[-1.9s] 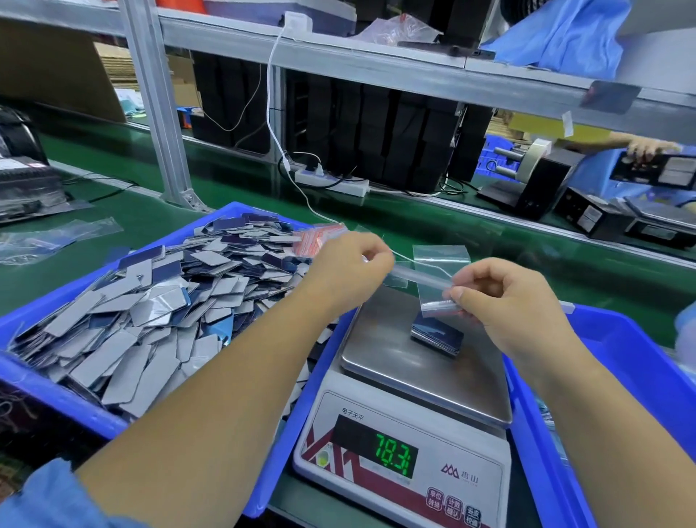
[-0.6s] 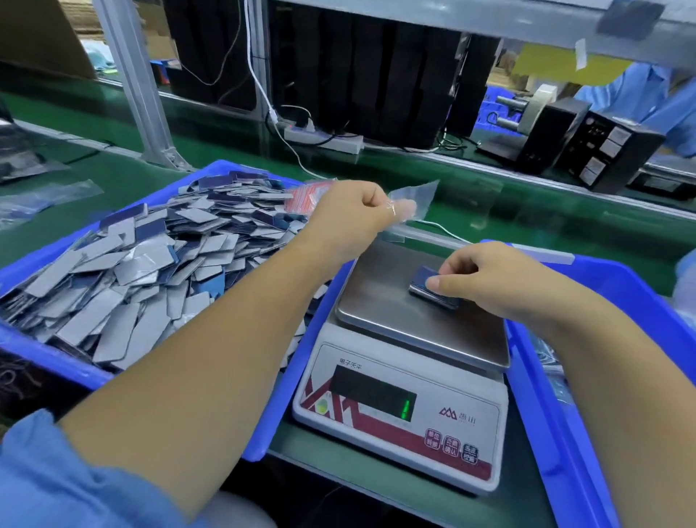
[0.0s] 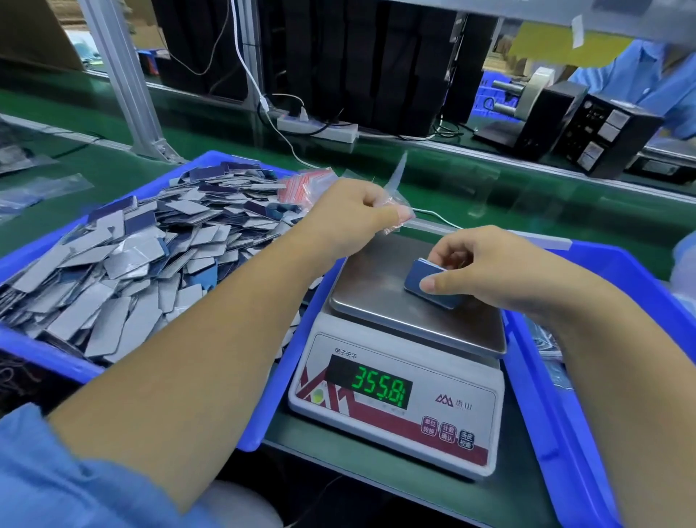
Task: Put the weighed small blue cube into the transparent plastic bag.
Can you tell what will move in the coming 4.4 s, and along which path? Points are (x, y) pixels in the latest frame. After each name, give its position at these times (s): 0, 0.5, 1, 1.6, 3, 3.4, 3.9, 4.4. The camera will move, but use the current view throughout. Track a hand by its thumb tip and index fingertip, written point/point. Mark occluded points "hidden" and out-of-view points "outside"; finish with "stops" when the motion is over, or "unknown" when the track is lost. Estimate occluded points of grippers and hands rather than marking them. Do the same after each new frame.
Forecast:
small transparent zip bag: (396, 191) (394, 190) (381, 181) (374, 175) (392, 162) (401, 171) (396, 174) (398, 162)
stack of small blue plates: (432, 283) (423, 265) (423, 259) (440, 204) (437, 207) (433, 216) (442, 203) (438, 198)
left hand: (406, 211)/(384, 228) (404, 208)/(398, 223) (405, 210)/(392, 228) (416, 195)/(398, 203) (422, 195)/(431, 189) (428, 213)/(435, 191) (425, 225)/(440, 183) (415, 188)/(431, 182)
right hand: (416, 283)/(428, 278) (411, 274)/(420, 258) (422, 264)/(423, 259) (436, 216)/(441, 198) (438, 219)/(445, 205) (427, 234)/(434, 208) (453, 220)/(443, 198) (440, 216)/(447, 191)

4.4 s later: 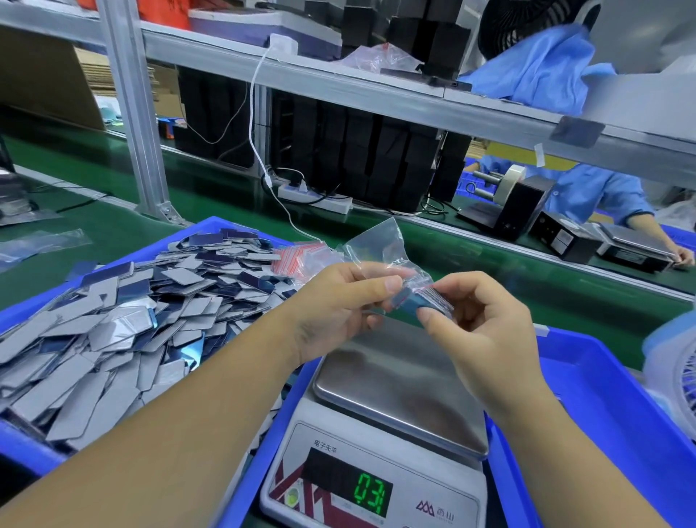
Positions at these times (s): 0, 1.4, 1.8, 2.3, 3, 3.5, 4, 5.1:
small transparent zip bag: (386, 259) (381, 263) (384, 273) (405, 326) (407, 330) (408, 336) stops
stack of small blue plates: (421, 298) (394, 281) (374, 281) (403, 338) (407, 340) (408, 346) stops
left hand: (401, 284)/(415, 280) (414, 290)/(409, 292) (422, 307)/(419, 306) (415, 326)/(426, 304) (404, 305)/(405, 306) (406, 304)/(412, 308) (397, 311)/(400, 316) (408, 313)/(408, 314)
right hand: (423, 312)/(429, 291) (417, 304)/(422, 295) (417, 307)/(410, 299) (413, 303)/(419, 315) (424, 311)/(432, 308) (424, 314)/(444, 309) (426, 316)/(438, 311) (422, 315)/(434, 310)

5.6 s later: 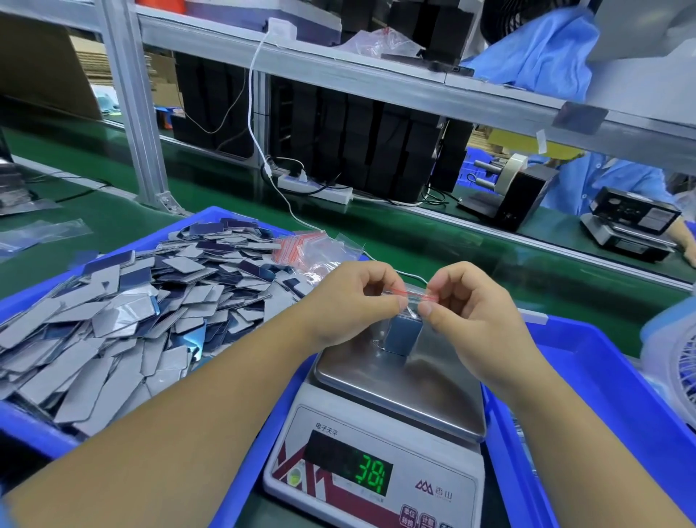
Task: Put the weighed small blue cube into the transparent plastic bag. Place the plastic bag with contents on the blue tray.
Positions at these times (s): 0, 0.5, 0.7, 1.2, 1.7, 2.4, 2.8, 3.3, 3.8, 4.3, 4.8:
small transparent zip bag: (402, 326) (401, 327) (402, 328) (405, 329) (418, 332) (404, 341) (404, 341) (399, 332) (484, 287) hidden hidden
stack of small blue plates: (401, 334) (400, 335) (401, 337) (404, 337) (418, 344) (408, 346) (408, 346) (406, 339) (491, 292) hidden hidden
left hand: (407, 301)/(408, 303) (409, 300)/(405, 305) (409, 302)/(406, 306) (415, 301)/(413, 303) (402, 303)/(403, 305) (370, 272)/(376, 282) (379, 261)/(375, 290) (383, 271)/(379, 298) (383, 277)/(376, 305) (385, 279)/(380, 307) (335, 197)/(339, 208)
right hand: (419, 306)/(427, 294) (413, 308)/(429, 293) (417, 309)/(430, 296) (422, 308)/(443, 297) (436, 316)/(474, 303) (428, 305)/(435, 316) (414, 315)/(423, 325) (376, 347)/(393, 309) (480, 301)/(473, 278) (520, 338)/(512, 349) (432, 311)/(431, 325)

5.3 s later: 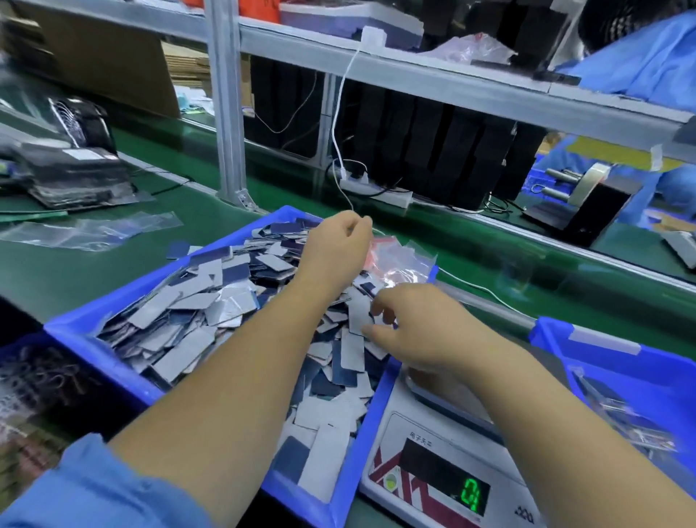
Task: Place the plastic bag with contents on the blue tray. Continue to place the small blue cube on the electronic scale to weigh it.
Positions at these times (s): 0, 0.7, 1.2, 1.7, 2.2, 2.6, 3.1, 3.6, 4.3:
handful of grey and blue plates: hidden (341, 360) (333, 354) (327, 349) (316, 343) (362, 321) (401, 281) (448, 309) (488, 371)
left hand: (364, 219)/(362, 241) (362, 215)/(361, 237) (354, 209)/(361, 228) (353, 209)/(361, 228) (351, 208)/(359, 227) (350, 204)/(357, 225) (402, 234)/(397, 258) (430, 257)/(431, 280) (501, 306)/(497, 305)
right hand: (362, 320)/(374, 317) (304, 347)/(335, 333) (305, 335)/(331, 320) (316, 331)/(335, 315) (309, 327)/(333, 310) (362, 300)/(376, 287) (412, 267)/(430, 265) (450, 301)/(456, 268) (491, 340)/(492, 340)

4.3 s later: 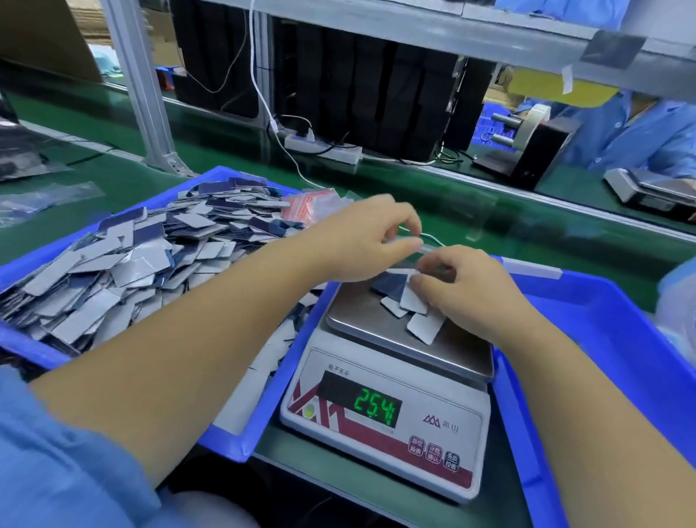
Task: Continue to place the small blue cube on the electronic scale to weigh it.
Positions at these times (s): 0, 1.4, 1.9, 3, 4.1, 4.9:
handful of grey and blue plates: (411, 303) (418, 305) (417, 302) (420, 284) (422, 261) (391, 228)
left hand: (416, 237)/(415, 238) (402, 276)/(382, 265) (419, 301)/(409, 267) (415, 287)/(431, 249) (413, 272)/(427, 245) (391, 227)/(392, 227)
right hand: (412, 273)/(414, 274) (423, 288)/(439, 280) (409, 306)/(436, 292) (408, 289)/(438, 270) (430, 281)/(430, 261) (477, 275)/(468, 268)

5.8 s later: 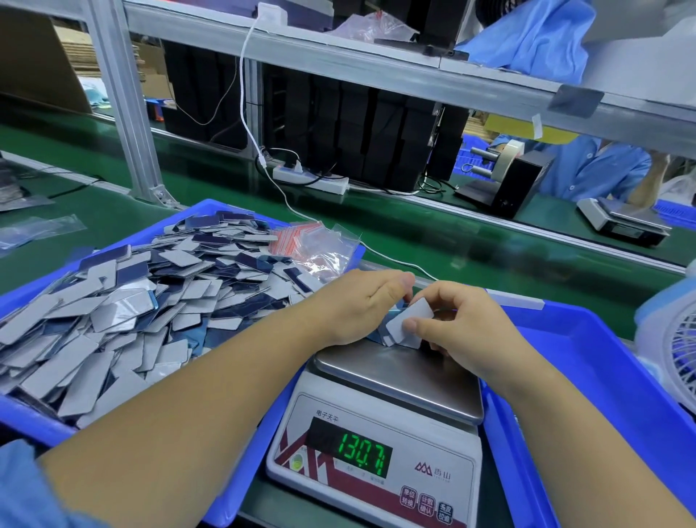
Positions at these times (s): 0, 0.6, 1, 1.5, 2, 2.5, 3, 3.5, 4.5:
handful of grey and blue plates: (405, 323) (409, 307) (412, 300) (409, 306) (411, 303) (414, 308) (412, 313) (403, 312) (413, 308)
left hand: (407, 273)/(408, 304) (399, 316)/(418, 283) (404, 307)/(421, 280) (395, 285)/(413, 284) (390, 285)/(406, 282) (390, 294)/(376, 310) (399, 287)/(380, 308) (385, 275)/(391, 288) (397, 310)/(415, 289)
right hand: (404, 323)/(409, 312) (415, 322)/(412, 279) (419, 315)/(420, 304) (405, 317)/(405, 304) (411, 311)/(408, 302) (410, 311)/(410, 304) (405, 318)/(404, 294) (403, 317)/(397, 297) (409, 312)/(398, 287)

